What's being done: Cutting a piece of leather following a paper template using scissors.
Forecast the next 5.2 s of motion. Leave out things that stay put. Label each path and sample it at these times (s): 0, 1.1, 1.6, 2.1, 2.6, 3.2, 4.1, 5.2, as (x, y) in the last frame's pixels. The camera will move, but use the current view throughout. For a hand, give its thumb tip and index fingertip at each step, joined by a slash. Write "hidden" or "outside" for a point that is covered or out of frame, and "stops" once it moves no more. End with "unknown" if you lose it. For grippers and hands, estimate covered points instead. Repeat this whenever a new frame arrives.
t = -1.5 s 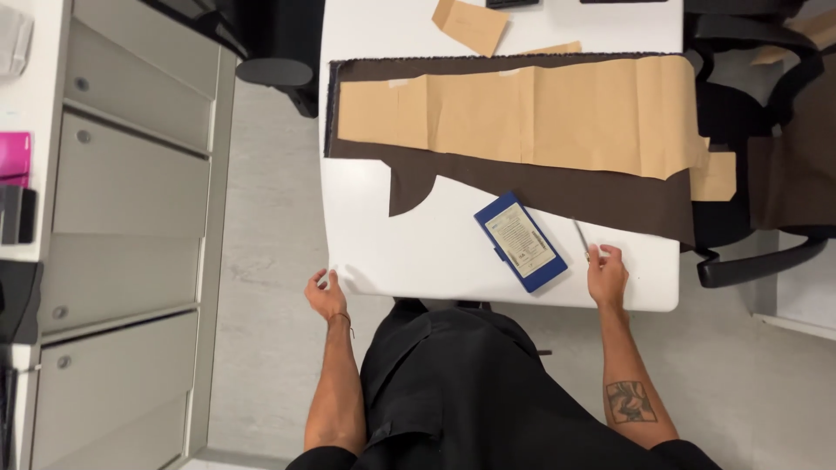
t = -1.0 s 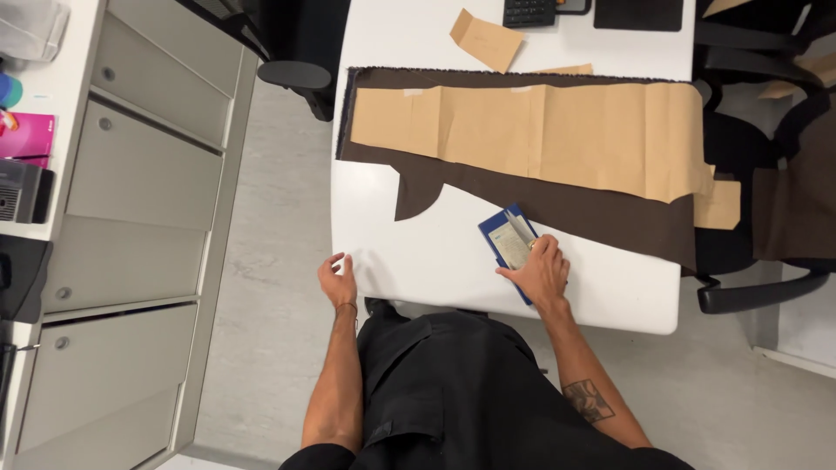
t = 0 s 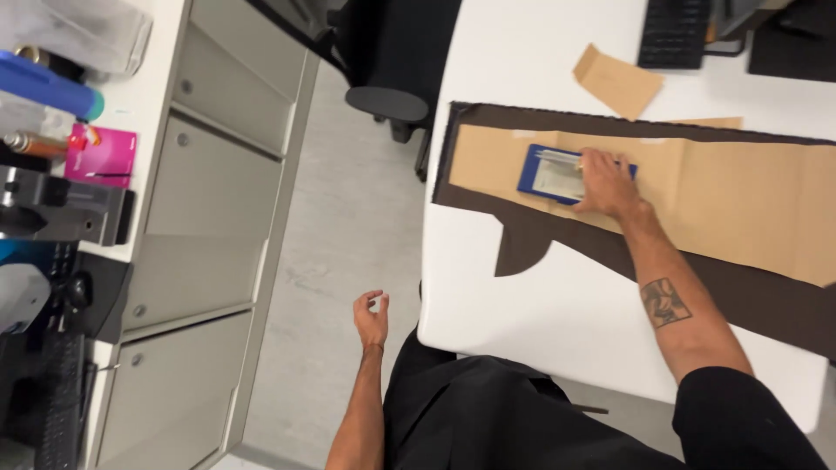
gold-handled scissors: (572, 161) (512, 333) (593, 310) (732, 276) (725, 275) (703, 284) (682, 289) (592, 228)
blue box with label: (572, 176) (560, 151) (560, 151) (560, 151) (560, 151) (560, 151) (526, 165) (535, 177)
large tan paper template: (673, 193) (673, 193) (673, 193) (657, 164) (657, 167) (644, 181) (627, 186) (658, 185)
dark brown leather sheet: (627, 248) (627, 248) (639, 254) (620, 265) (602, 262) (604, 275) (602, 275) (669, 283)
left hand: (385, 296)/(380, 293) (470, 202)/(468, 176) (442, 181)/(426, 164) (428, 179)/(410, 176) (417, 174)/(400, 175) (413, 183)/(403, 189) (489, 213)/(503, 158) (506, 207)/(537, 162)
right hand: (575, 213)/(582, 154) (502, 349)/(511, 345) (576, 315)/(582, 318) (701, 277)/(749, 289) (686, 281)/(732, 293) (667, 289)/(710, 300) (647, 294)/(685, 310) (594, 238)/(607, 221)

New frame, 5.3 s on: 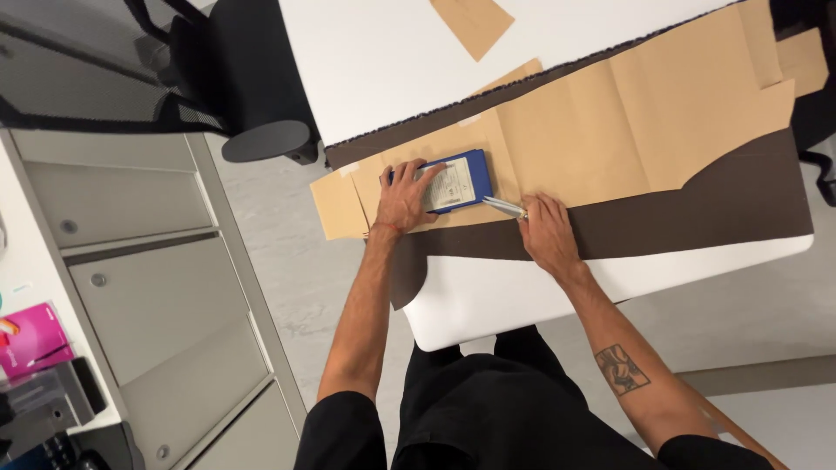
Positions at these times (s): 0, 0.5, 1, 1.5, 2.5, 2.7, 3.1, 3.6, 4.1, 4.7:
gold-handled scissors: (513, 209) (520, 211) (584, 219) (692, 219) (712, 214) (747, 189) (733, 135) (824, 113) outside outside
blue box with label: (443, 184) (473, 166) (475, 172) stops
dark brown leather sheet: (604, 228) (604, 228) (604, 228) (577, 232) (563, 234) (591, 243) stops
left hand: (434, 221)/(441, 165) (466, 206)/(476, 148) (463, 200)/(454, 171) (483, 267)/(483, 234) (480, 275)/(471, 239) (538, 261)/(536, 225) (607, 195)/(607, 161) (660, 160)/(668, 118) (671, 162)/(680, 116) (677, 141)/(684, 107)
right hand: (522, 220)/(525, 202) (521, 227)/(527, 208) (551, 236)/(572, 213) (622, 235)/(675, 223) (617, 237)/(662, 224) (633, 207)/(654, 207) (627, 156)/(616, 158) (704, 153)/(703, 159) (720, 124)/(747, 103) (731, 96)/(763, 81)

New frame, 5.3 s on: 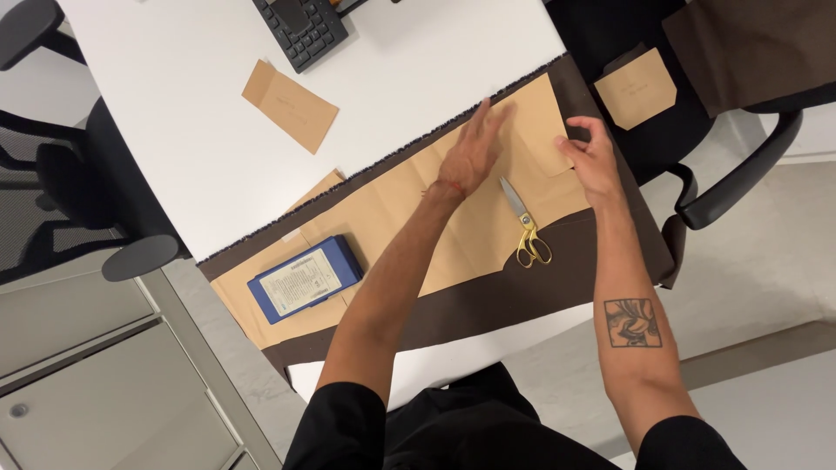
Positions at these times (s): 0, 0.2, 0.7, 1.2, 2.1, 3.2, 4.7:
large tan paper template: (392, 219) (390, 216) (391, 217) (392, 218) (387, 220) (396, 220) (381, 237)
left hand: (488, 156)/(510, 109) (506, 132)/(511, 83) (502, 132)/(518, 100) (494, 131)/(514, 106) (501, 120)/(509, 102) (506, 152)/(510, 122) (449, 325)/(443, 295)
right hand: (557, 139)/(573, 118) (553, 146)/(551, 138) (549, 147)/(553, 134) (553, 151)/(564, 136) (536, 162)/(540, 153) (488, 191)/(511, 160) (526, 200)/(533, 180)

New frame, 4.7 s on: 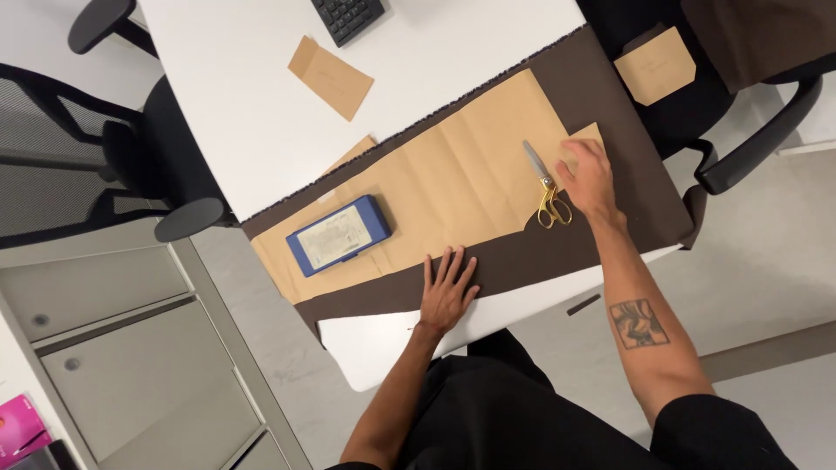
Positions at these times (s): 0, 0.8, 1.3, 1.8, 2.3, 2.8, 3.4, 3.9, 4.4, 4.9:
gold-handled scissors: (547, 185) (547, 185) (547, 185) (547, 185) (547, 185) (524, 185) (523, 179) (555, 192) (563, 291) (565, 307)
left hand: (478, 286)/(472, 258) outside unknown
right hand: (554, 163)/(560, 143) (461, 328)/(466, 320) (466, 356)/(473, 344) (497, 343)/(502, 327) (532, 240)/(538, 232) (517, 210)/(530, 195) (525, 205)/(541, 174) (550, 207)/(553, 196) (565, 304)/(549, 293) (562, 326)/(549, 311)

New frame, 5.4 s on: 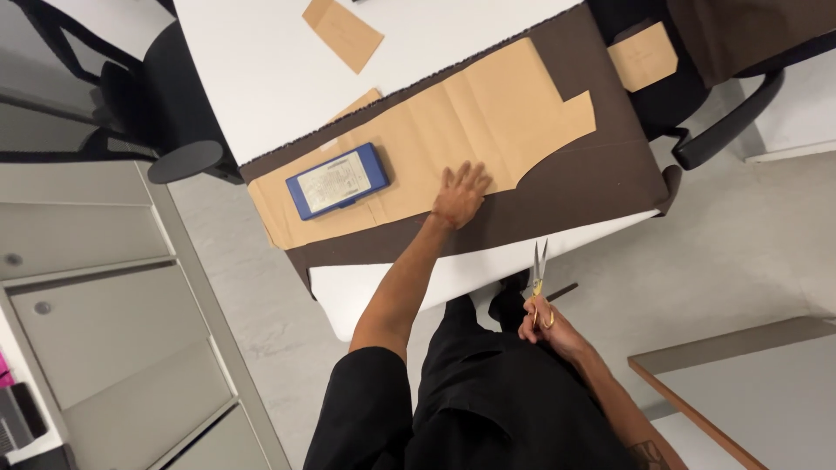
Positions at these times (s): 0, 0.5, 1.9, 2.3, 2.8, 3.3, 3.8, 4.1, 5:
gold-handled scissors: (538, 286) (618, 273) (707, 191) (712, 253) (755, 244) (573, 277) (520, 280) (521, 268) (513, 259)
dark brown leather sheet: (483, 222) (483, 222) (474, 241) (485, 234) (461, 240) (474, 220) stops
left hand: (479, 197)/(485, 177) (487, 201)/(488, 176) (642, 257)/(619, 266) (662, 287)/(644, 279) (631, 294)/(607, 268) (514, 277)/(518, 265) (449, 183)/(455, 159) (464, 186)/(464, 160) (485, 190)/(492, 158)
right hand: (536, 294)/(529, 313) (604, 283)/(587, 294) (658, 215)/(658, 207) (667, 260)/(661, 264) (727, 241)/(704, 253) (578, 286)/(558, 305) (516, 291)/(513, 312) (516, 285)/(516, 304) (509, 281)/(513, 297)

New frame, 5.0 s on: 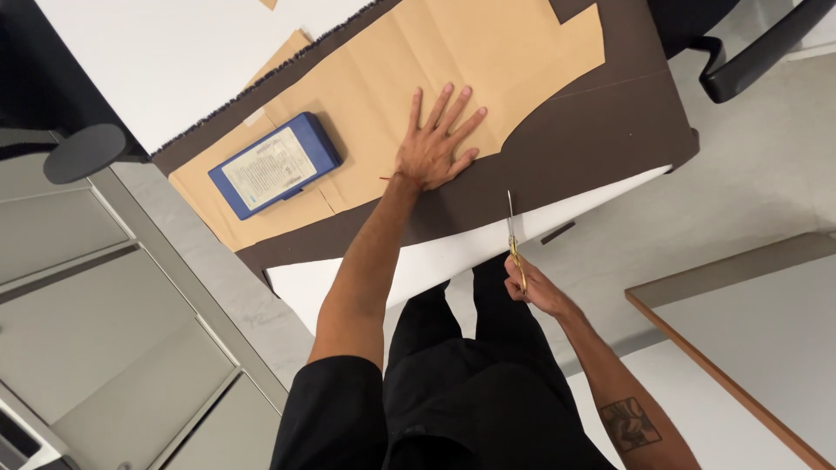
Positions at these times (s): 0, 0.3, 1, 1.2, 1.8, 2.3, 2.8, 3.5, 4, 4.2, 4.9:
gold-handled scissors: (513, 244) (514, 243) (514, 241) (515, 244) (514, 242) (514, 239) (513, 239) (512, 227) (510, 221) (509, 227) (510, 214)
right hand: (507, 260)/(512, 277) (508, 257)/(510, 274) (510, 258)/(512, 275) (508, 262)/(515, 278) (507, 261)/(512, 276) (506, 258)/(511, 273) (504, 258)/(509, 273) (504, 244)/(510, 262) (501, 240)/(505, 259) (499, 245)/(507, 263) (502, 231)/(506, 252)

